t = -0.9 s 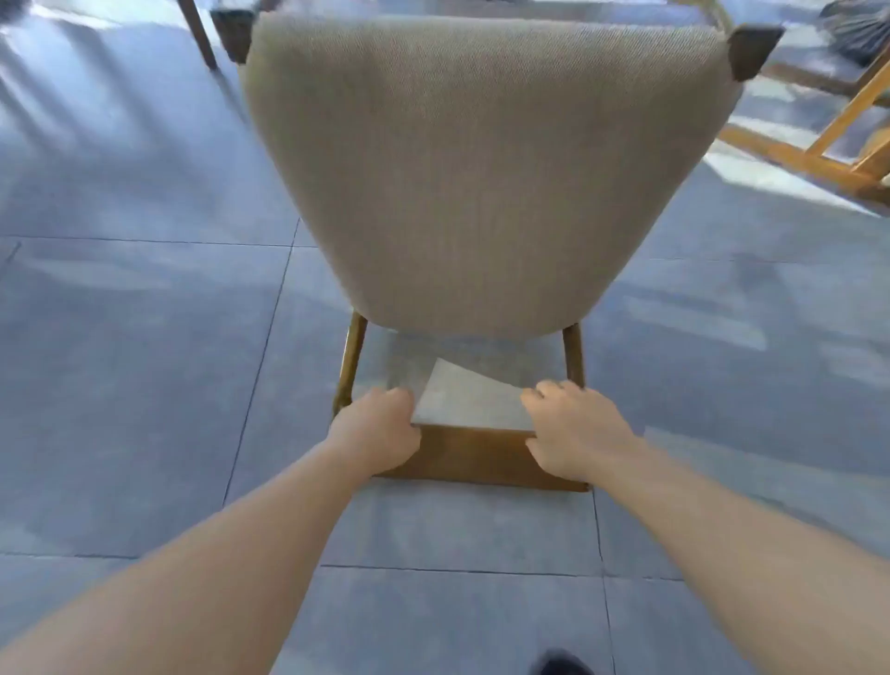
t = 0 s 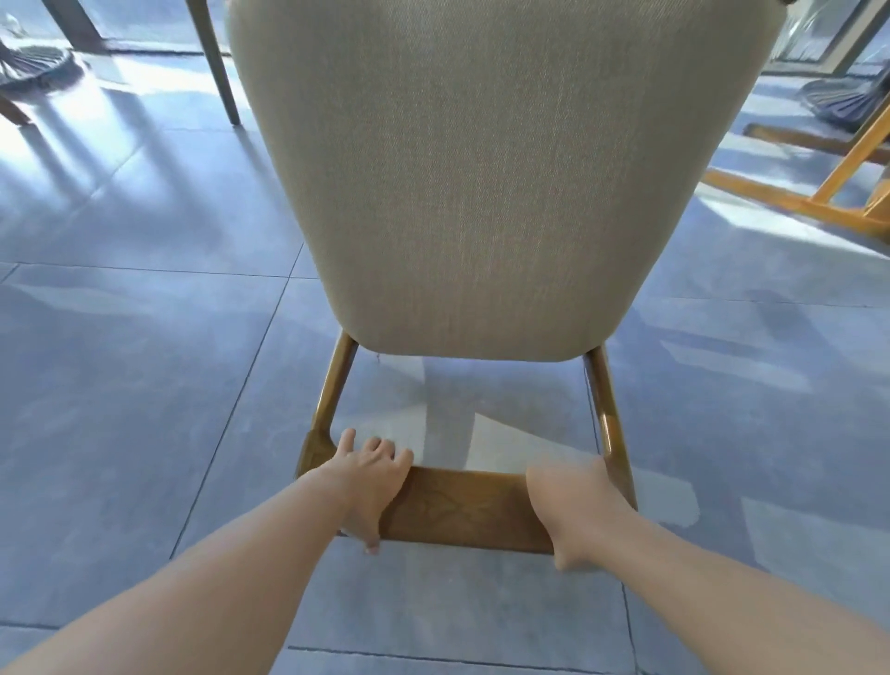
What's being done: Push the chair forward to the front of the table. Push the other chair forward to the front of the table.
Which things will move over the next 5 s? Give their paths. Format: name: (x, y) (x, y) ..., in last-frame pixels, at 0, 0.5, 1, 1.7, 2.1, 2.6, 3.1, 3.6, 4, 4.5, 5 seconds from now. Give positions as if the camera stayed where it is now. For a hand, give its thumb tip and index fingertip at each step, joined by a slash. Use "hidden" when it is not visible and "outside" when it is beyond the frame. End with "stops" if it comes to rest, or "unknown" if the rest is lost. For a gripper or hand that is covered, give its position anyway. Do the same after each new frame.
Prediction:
wooden chair with beige seat: (480, 244) (507, 43) outside (492, 25) (486, 18) (477, 32) (492, 47) stops
left hand: (377, 552)/(403, 458) (337, 139)/(404, 111) outside outside outside outside outside unknown
right hand: (568, 551)/(548, 490) (881, 106)/(763, 88) outside outside outside outside outside unknown

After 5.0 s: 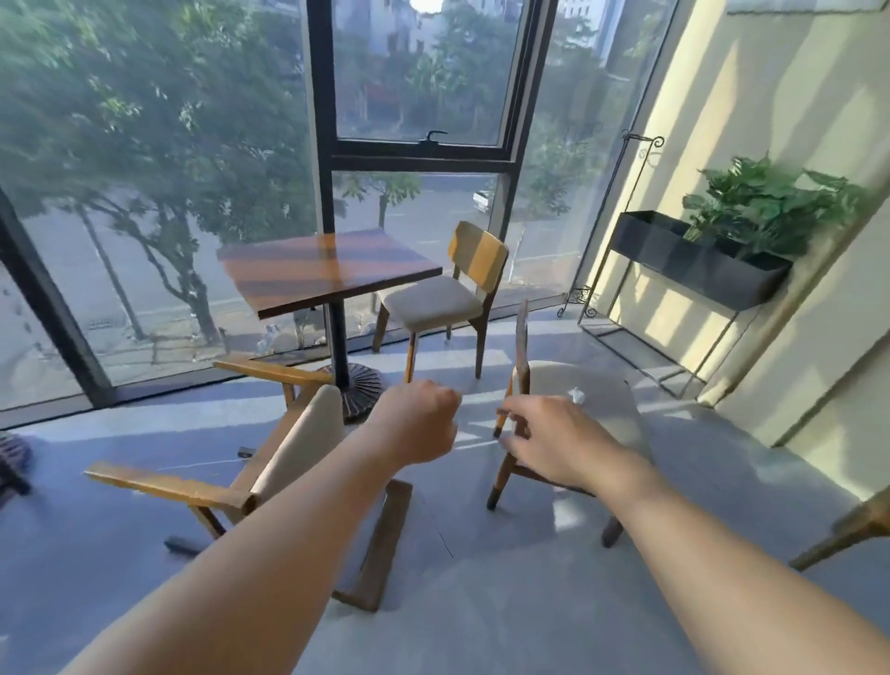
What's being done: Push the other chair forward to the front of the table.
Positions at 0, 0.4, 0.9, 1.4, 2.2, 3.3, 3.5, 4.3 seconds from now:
wooden chair with beige seat: (289, 459) (289, 459) (289, 459) (289, 459) (275, 494) (249, 426) (237, 423) (166, 405)
left hand: (445, 414)/(442, 416) (417, 384)/(416, 387) (358, 443)/(360, 440) (364, 529)/(356, 528) (389, 561)/(353, 548) (291, 441)/(285, 442) (269, 422)/(262, 435) (180, 417)/(177, 412)
right hand: (503, 435)/(499, 411) (477, 365)/(462, 351) (406, 406)/(392, 399) (394, 497)/(373, 489) (404, 521)/(385, 518) (334, 391)/(326, 392) (324, 377)/(311, 373) (241, 337)/(240, 345)

